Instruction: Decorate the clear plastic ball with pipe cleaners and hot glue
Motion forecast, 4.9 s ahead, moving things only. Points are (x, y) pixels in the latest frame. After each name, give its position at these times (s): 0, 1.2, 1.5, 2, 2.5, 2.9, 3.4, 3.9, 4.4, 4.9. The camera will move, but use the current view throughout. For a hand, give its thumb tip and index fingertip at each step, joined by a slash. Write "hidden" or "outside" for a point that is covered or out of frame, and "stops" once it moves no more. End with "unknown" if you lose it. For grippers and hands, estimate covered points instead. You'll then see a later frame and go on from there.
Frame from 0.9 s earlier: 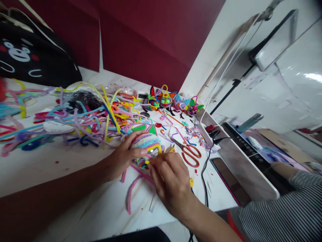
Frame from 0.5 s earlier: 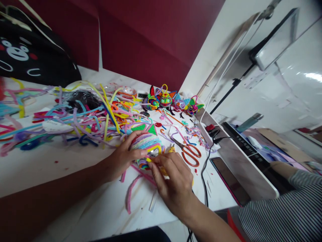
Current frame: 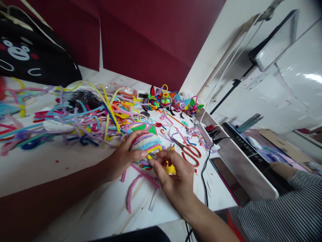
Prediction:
right hand: (152, 161)/(156, 158) (151, 160)/(158, 151) (163, 160)/(164, 158) (155, 162)/(156, 156) (156, 160)/(156, 155) (153, 158)/(156, 153) (155, 161)/(157, 153) (156, 160)/(154, 145) (155, 159)/(152, 149) (156, 159)/(152, 150)

